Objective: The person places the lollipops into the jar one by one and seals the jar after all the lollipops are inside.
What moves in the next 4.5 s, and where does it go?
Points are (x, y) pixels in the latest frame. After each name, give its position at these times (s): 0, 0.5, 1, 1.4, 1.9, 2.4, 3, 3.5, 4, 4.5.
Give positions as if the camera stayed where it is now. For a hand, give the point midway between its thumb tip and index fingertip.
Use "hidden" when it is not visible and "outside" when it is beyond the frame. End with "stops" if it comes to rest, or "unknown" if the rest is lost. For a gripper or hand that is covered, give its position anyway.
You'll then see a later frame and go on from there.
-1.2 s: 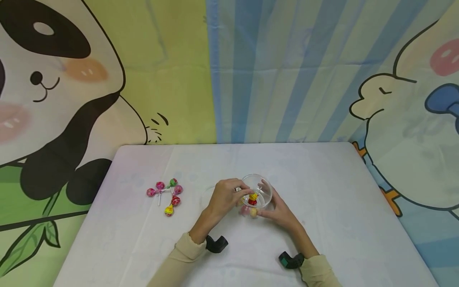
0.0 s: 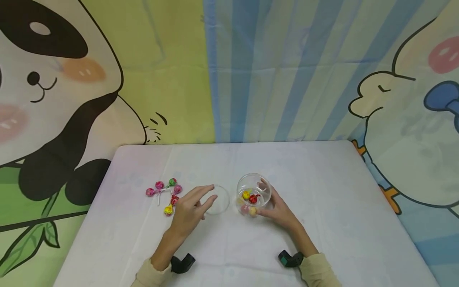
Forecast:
pink lollipop: (150, 192) (150, 192) (150, 192) (149, 193) (148, 194) (147, 194) (150, 192) (201, 176) (250, 196) (252, 199)
left hand: (213, 196) (167, 215) (161, 207) (167, 192) (168, 191) (137, 192) (134, 196) (185, 176) (244, 190) (249, 195)

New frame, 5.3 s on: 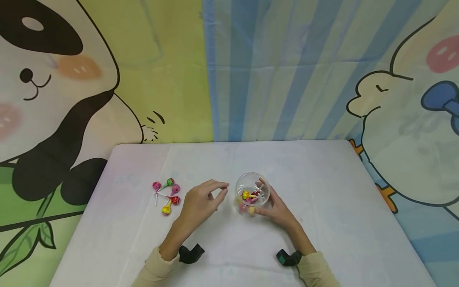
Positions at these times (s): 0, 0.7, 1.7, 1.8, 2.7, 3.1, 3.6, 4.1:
red lollipop: (176, 200) (176, 200) (177, 200) (177, 198) (217, 186) (244, 186) (252, 193) (251, 193)
left hand: (225, 191) (153, 196) (157, 200) (158, 198) (203, 183) (234, 180) (250, 187) (247, 185)

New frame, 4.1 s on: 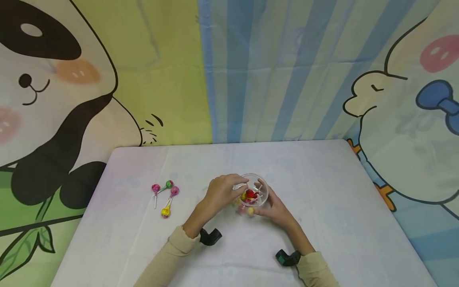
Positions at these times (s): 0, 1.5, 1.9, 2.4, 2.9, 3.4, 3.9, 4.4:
pink lollipop: (156, 188) (155, 188) (160, 189) (157, 195) (187, 178) (240, 182) (251, 192) (252, 193)
left hand: (245, 185) (150, 210) (145, 208) (144, 191) (171, 179) (230, 178) (247, 185) (248, 188)

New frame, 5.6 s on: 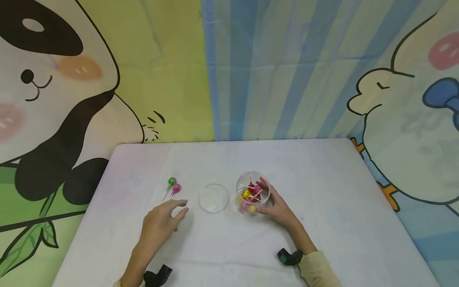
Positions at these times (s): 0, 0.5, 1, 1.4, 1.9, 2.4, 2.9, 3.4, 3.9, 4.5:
green lollipop: (172, 181) (172, 181) (172, 181) (171, 181) (173, 181) (168, 182) (179, 179) (219, 177) (247, 187) (251, 193)
left hand: (185, 208) (167, 216) (158, 198) (158, 198) (154, 191) (158, 177) (168, 174) (207, 173) (241, 184) (248, 189)

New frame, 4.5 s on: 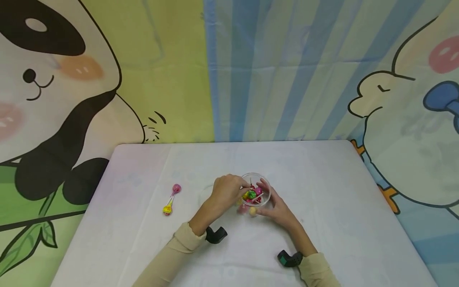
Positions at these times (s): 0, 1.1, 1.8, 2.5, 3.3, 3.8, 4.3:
pink lollipop: (176, 188) (176, 188) (176, 188) (174, 188) (194, 184) (240, 182) (256, 194)
left hand: (249, 190) (158, 203) (166, 205) (161, 202) (177, 181) (228, 176) (248, 187)

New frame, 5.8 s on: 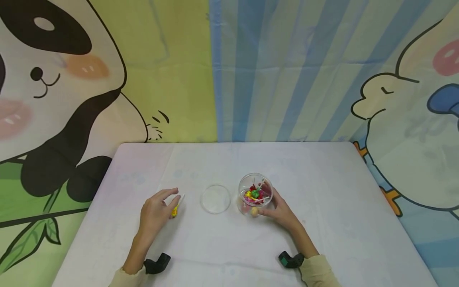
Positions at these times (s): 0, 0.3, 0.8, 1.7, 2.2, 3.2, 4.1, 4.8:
yellow lollipop: (174, 211) (174, 211) (175, 214) (190, 202) (228, 185) (245, 193) stops
left hand: (176, 196) (178, 194) (181, 196) (175, 208) (214, 181) (250, 187) (196, 195) (213, 197)

